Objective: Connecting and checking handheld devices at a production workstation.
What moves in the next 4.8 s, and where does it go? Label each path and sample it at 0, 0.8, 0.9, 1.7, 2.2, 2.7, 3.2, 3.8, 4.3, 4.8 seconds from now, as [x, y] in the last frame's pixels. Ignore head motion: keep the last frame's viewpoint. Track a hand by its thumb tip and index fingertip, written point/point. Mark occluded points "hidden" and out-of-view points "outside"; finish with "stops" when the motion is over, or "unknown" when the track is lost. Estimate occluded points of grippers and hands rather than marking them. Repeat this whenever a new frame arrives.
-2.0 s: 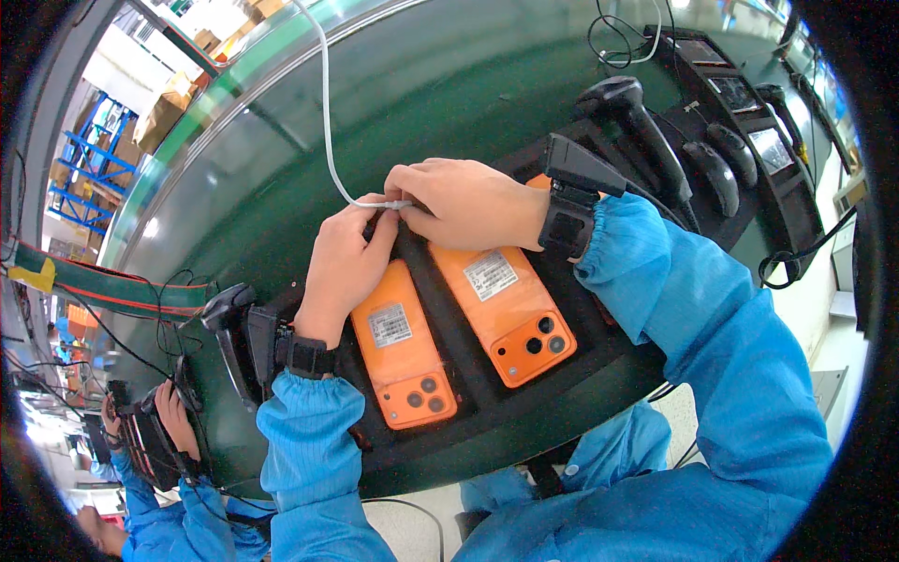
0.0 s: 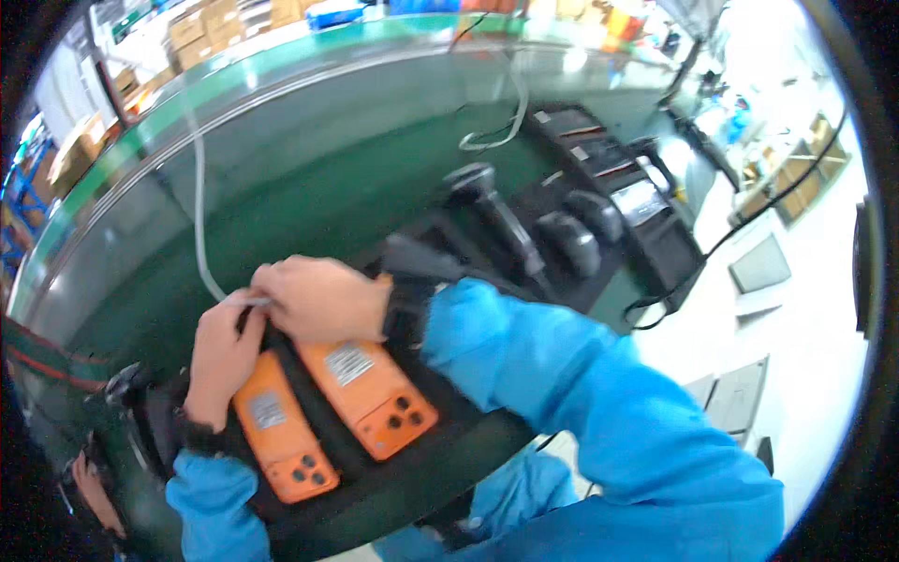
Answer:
white charging cable: [199, 225] [172, 238] [226, 225] [292, 134] [288, 134] [287, 140] [286, 141] [289, 145] [228, 203] [230, 204]
left hand: [256, 311]/[263, 298] [247, 317]/[252, 303] [270, 309]/[274, 292] [291, 288]/[289, 285] [288, 289]/[288, 282] [286, 289]/[287, 284] [287, 287]/[289, 281] [288, 286]/[290, 279] [263, 305]/[267, 293] [265, 302]/[270, 290]
right hand: [278, 304]/[274, 289] [263, 321]/[256, 303] [281, 310]/[276, 296] [306, 279]/[297, 266] [305, 284]/[294, 269] [302, 284]/[293, 268] [302, 284]/[294, 268] [300, 283]/[291, 268] [278, 303]/[273, 285] [280, 302]/[276, 283]

